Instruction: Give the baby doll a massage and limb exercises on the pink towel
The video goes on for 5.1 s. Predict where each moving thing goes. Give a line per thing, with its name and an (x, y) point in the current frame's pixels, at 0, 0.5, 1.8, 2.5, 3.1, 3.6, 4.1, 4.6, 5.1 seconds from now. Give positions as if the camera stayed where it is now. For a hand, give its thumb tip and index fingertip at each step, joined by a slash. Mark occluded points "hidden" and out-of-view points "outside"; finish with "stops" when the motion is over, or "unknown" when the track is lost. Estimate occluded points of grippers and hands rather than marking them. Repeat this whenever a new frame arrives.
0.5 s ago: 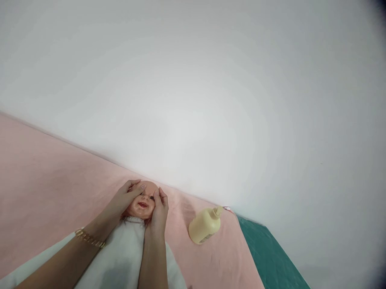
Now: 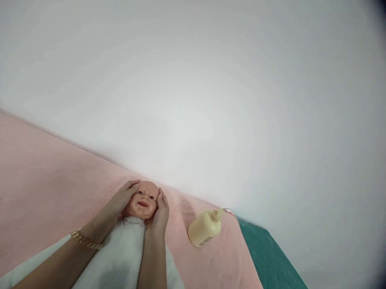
left hand: (140, 185)/(141, 183) (146, 187)/(140, 184) (147, 184)/(141, 184) (146, 184)/(140, 185) (142, 185)/(141, 183) (147, 189)/(139, 185) (142, 184)/(140, 184) stops

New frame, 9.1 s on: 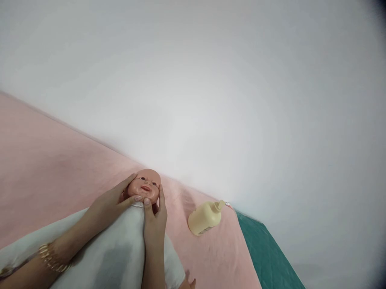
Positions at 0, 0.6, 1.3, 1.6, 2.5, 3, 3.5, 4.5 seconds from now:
right hand: (148, 197)/(161, 185) (155, 196)/(161, 188) (146, 199)/(161, 187) (150, 197)/(161, 187) (145, 198)/(161, 187) (156, 195)/(161, 188) (148, 197)/(161, 187) (156, 194)/(161, 188)

